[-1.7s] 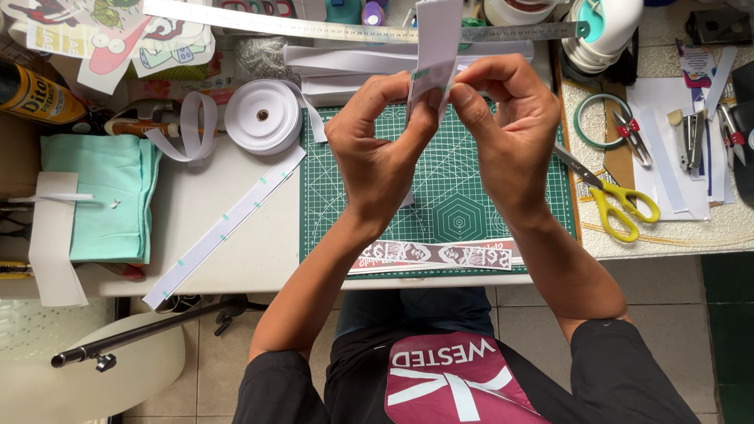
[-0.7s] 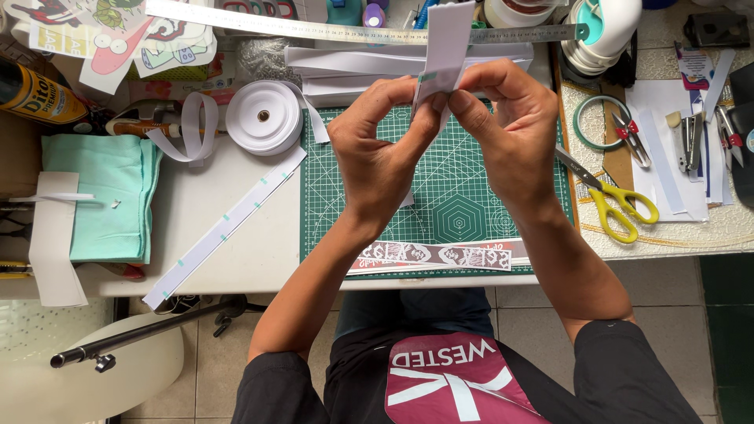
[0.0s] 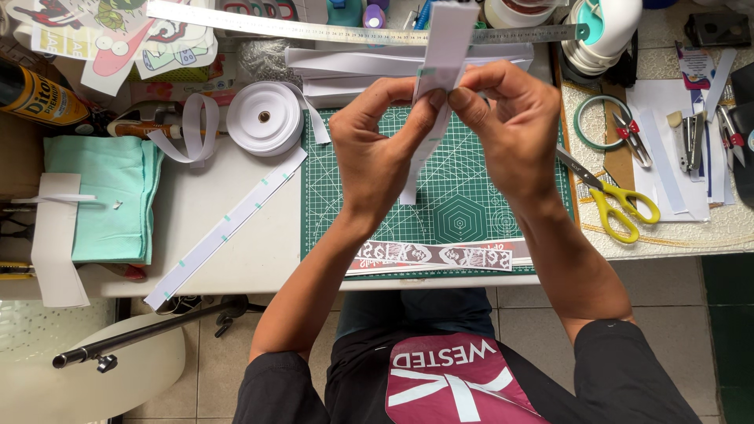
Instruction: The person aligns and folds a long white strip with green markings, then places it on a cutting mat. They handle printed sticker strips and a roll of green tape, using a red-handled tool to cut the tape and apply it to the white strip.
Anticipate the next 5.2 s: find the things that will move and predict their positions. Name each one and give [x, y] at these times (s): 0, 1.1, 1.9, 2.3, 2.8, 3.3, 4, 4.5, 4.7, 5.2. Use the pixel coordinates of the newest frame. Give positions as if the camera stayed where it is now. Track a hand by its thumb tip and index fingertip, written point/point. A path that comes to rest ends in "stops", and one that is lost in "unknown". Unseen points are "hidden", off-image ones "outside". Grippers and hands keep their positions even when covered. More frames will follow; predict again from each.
white ribbon strip with green tape tabs: [439, 77] [451, 80] [463, 63] [437, 92] [413, 57] [428, 34] [374, 144] [392, 166] [388, 155] [384, 157]
left hand: [437, 102]/[437, 89] [447, 119]/[446, 99] [449, 75]/[447, 63] [428, 114]/[426, 100] [415, 84]/[414, 68] [418, 62]/[416, 49] [348, 126]/[352, 121] [385, 166]/[385, 161] [401, 161]/[389, 151] [400, 162]/[385, 154]
right hand: [457, 93]/[454, 89] [467, 92]/[464, 83] [480, 97]/[473, 73] [461, 128]/[455, 107] [448, 81]/[436, 75] [432, 55]/[428, 48] [415, 181]/[410, 148] [430, 176]/[420, 145] [425, 165]/[415, 138] [416, 160]/[414, 156]

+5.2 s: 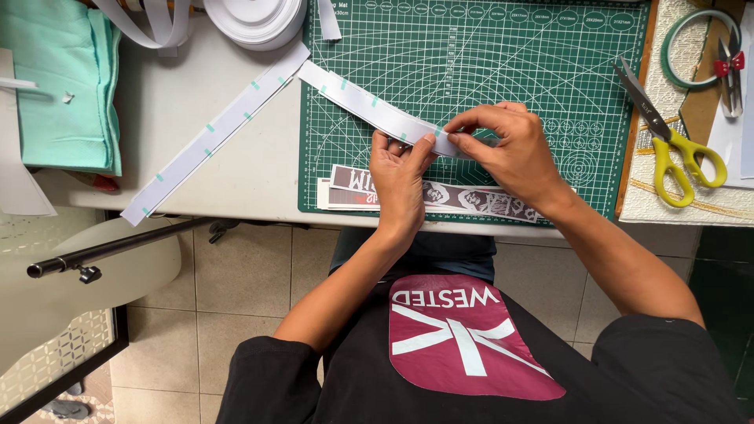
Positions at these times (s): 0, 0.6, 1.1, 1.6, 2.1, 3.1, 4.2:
white ribbon strip with green tape tabs: [406, 128] [419, 135] [435, 140] [436, 155] [440, 146] [421, 137] [438, 130]
left hand: [428, 137]/[408, 120] [442, 147]/[419, 129] [455, 151]/[432, 132] [461, 167]/[440, 150] [462, 155]/[439, 138] [441, 146]/[419, 130] [494, 158]/[499, 152]
right hand: [450, 141]/[448, 133] [460, 145]/[457, 137] [473, 148]/[468, 139] [472, 161]/[470, 157] [472, 151]/[471, 146] [511, 150]/[499, 100] [524, 166]/[517, 105]

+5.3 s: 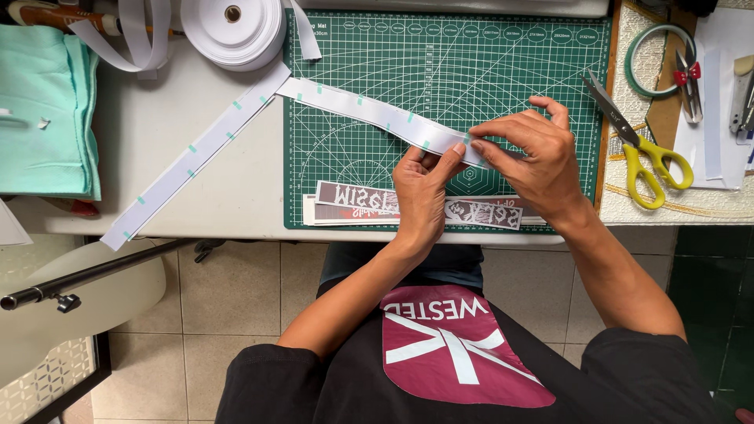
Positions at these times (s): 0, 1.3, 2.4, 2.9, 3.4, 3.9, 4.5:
white ribbon strip with green tape tabs: [403, 124] [397, 131] [404, 129] [428, 115] [468, 134] [543, 107] [461, 85]
left hand: [457, 149]/[458, 142] [451, 159]/[453, 151] [454, 152]/[456, 147] [484, 172]/[495, 171] [539, 151]/[543, 141] [557, 31]/[568, 6] [447, 14]/outside
right hand: [473, 147]/[476, 141] [464, 155]/[463, 146] [493, 138]/[482, 117] [520, 141]/[530, 91] [561, 157]/[577, 81] [557, 190]/[517, 82] [467, 169]/[453, 101]

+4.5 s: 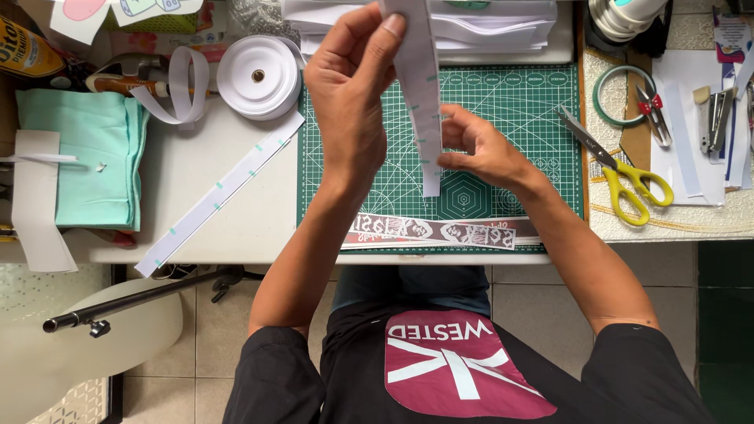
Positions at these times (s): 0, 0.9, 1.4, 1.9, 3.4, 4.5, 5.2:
white ribbon strip with green tape tabs: [421, 88] [417, 158] [419, 157] [427, 167] [433, 177] [425, 182] [423, 179]
left hand: [391, 28]/[395, 10] [343, 150]/[346, 145] [353, 152]/[357, 152] [365, 157]/[365, 153] [372, 165]/[372, 158] [351, 158]/[362, 155] [384, 169]/[387, 163]
right hand: [438, 162]/[427, 111] [477, 176]/[471, 158] [381, 155]/[383, 149] [374, 154]/[372, 147] [379, 156]/[381, 154] [406, 179]/[395, 136] [405, 184]/[395, 145]

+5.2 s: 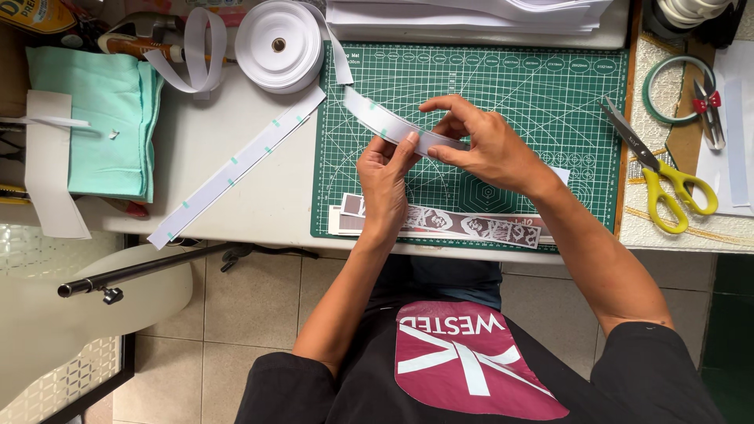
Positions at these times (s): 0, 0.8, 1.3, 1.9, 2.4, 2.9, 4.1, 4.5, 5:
white ribbon strip with green tape tabs: [450, 150] [442, 149] [451, 160] [468, 158] [472, 156] [464, 157] [460, 164] [464, 169] [461, 175]
left hand: [410, 136]/[413, 131] [410, 140]/[409, 134] [375, 141]/[383, 137] [444, 209]/[427, 157] [449, 210]/[432, 155] [400, 164]/[393, 135] [353, 151]/[353, 144] [359, 163]/[358, 152] [426, 181]/[432, 166]
right hand: [432, 154]/[424, 112] [429, 139]/[426, 135] [470, 159]/[462, 130] [538, 163]/[539, 152] [529, 189]/[531, 171] [465, 164]/[467, 147] [452, 165]/[452, 128] [433, 171]/[422, 117] [441, 180]/[431, 121]

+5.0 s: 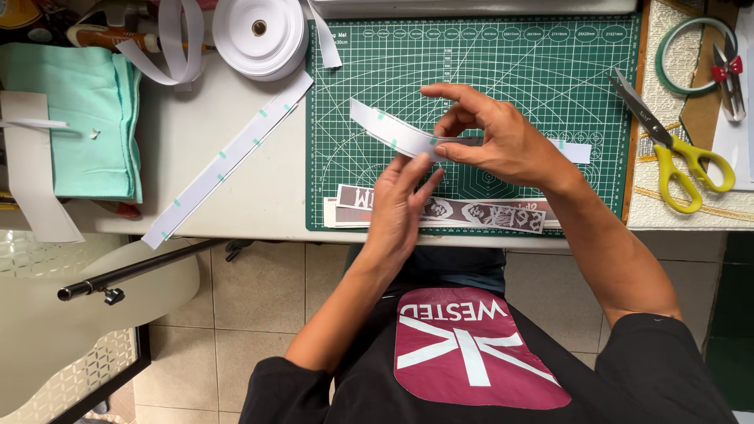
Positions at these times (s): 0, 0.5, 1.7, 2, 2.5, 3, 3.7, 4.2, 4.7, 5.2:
white ribbon strip with green tape tabs: [459, 147] [455, 148] [448, 149] [447, 148] [447, 151] [450, 147] [429, 137] [430, 137] [440, 143] [434, 143]
left hand: [422, 155]/[428, 140] [428, 146]/[429, 139] [428, 146]/[425, 136] [430, 148]/[425, 136] [432, 152]/[429, 137] [423, 144]/[428, 136] [374, 125]/[389, 125] [359, 123]/[371, 116] [417, 141]/[421, 129] [418, 139]/[418, 134]
right hand: [438, 154]/[425, 90] [444, 147]/[440, 100] [449, 149]/[442, 134] [448, 146]/[441, 136] [443, 148]/[439, 140] [433, 135]/[437, 135] [488, 100]/[482, 78] [441, 145]/[429, 88] [444, 146]/[441, 106] [438, 147]/[431, 133]

